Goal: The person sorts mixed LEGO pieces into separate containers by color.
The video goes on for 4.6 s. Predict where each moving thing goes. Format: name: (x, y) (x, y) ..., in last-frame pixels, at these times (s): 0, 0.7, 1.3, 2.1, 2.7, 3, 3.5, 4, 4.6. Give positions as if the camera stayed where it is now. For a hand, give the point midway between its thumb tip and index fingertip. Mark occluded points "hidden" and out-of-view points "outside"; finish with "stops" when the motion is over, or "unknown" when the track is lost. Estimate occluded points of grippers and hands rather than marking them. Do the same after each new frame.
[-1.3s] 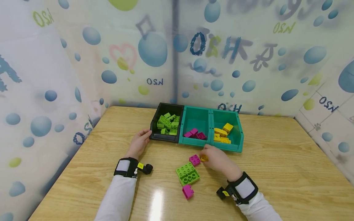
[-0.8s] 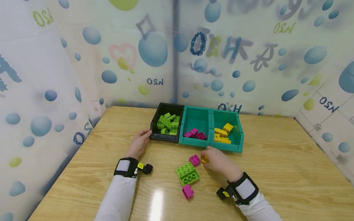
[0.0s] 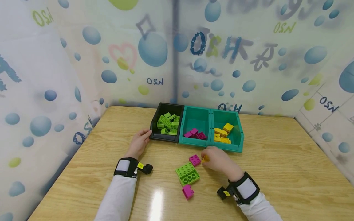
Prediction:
small yellow LEGO piece: (205, 158) (209, 149) (211, 140) (220, 129) (219, 130) stops
right hand: (199, 162) (203, 151) (206, 142) (218, 130) stops

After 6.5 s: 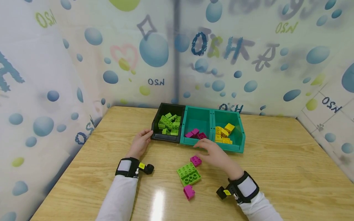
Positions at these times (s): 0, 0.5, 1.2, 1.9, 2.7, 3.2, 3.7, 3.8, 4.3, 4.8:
magenta square LEGO brick: (196, 161) (195, 160) (196, 160) (196, 159) (201, 151) (201, 139) (201, 135) (201, 134) (197, 132) (195, 131)
right hand: (192, 151) (187, 162) (188, 163) (188, 162) (193, 152) (194, 139) (194, 136) (194, 135) stops

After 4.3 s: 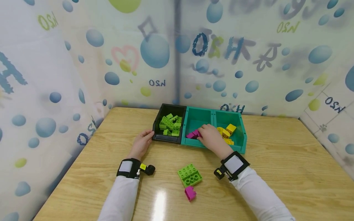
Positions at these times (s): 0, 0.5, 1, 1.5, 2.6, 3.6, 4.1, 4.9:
lime green long LEGO brick: (192, 180) (192, 180) (192, 180) (192, 180) (192, 180) (191, 176) (191, 175) (191, 172)
right hand: (195, 135) (193, 134) (192, 134) (194, 139) (187, 161) (185, 178) (186, 177) (187, 173)

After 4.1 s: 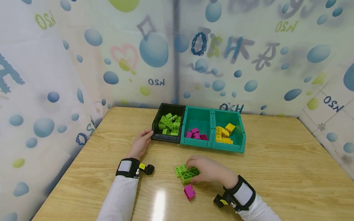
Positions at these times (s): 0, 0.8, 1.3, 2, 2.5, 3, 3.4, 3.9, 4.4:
lime green long LEGO brick: (190, 175) (190, 172) (191, 160) (187, 142) (178, 133) (170, 133) (165, 132) (166, 129) (166, 129)
right hand: (185, 176) (186, 172) (187, 161) (183, 143) (175, 133) (167, 133) (164, 132) (165, 129) (166, 129)

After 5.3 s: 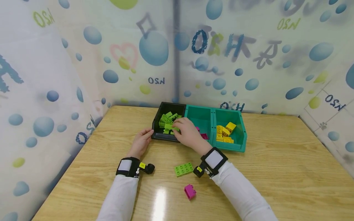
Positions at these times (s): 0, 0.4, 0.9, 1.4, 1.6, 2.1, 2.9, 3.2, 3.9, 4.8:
lime green flat LEGO plate: (184, 169) (184, 169) (184, 169) (184, 169) (184, 169) (181, 169) (184, 161) (186, 155) (181, 143) (175, 123)
right hand: (170, 129) (174, 142) (177, 152) (173, 161) (171, 165) (174, 171) (175, 163) (178, 156) (173, 143) (170, 123)

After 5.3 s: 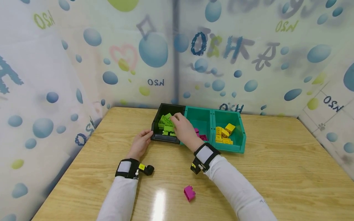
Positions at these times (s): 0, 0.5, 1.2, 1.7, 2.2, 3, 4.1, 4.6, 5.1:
magenta LEGO brick: (190, 193) (190, 193) (190, 193) (190, 193) (190, 193) (190, 193) (186, 194) (187, 193) (189, 162)
right hand: (169, 122) (168, 129) (168, 131) (171, 143) (176, 150) (175, 162) (182, 199) (182, 196) (181, 166)

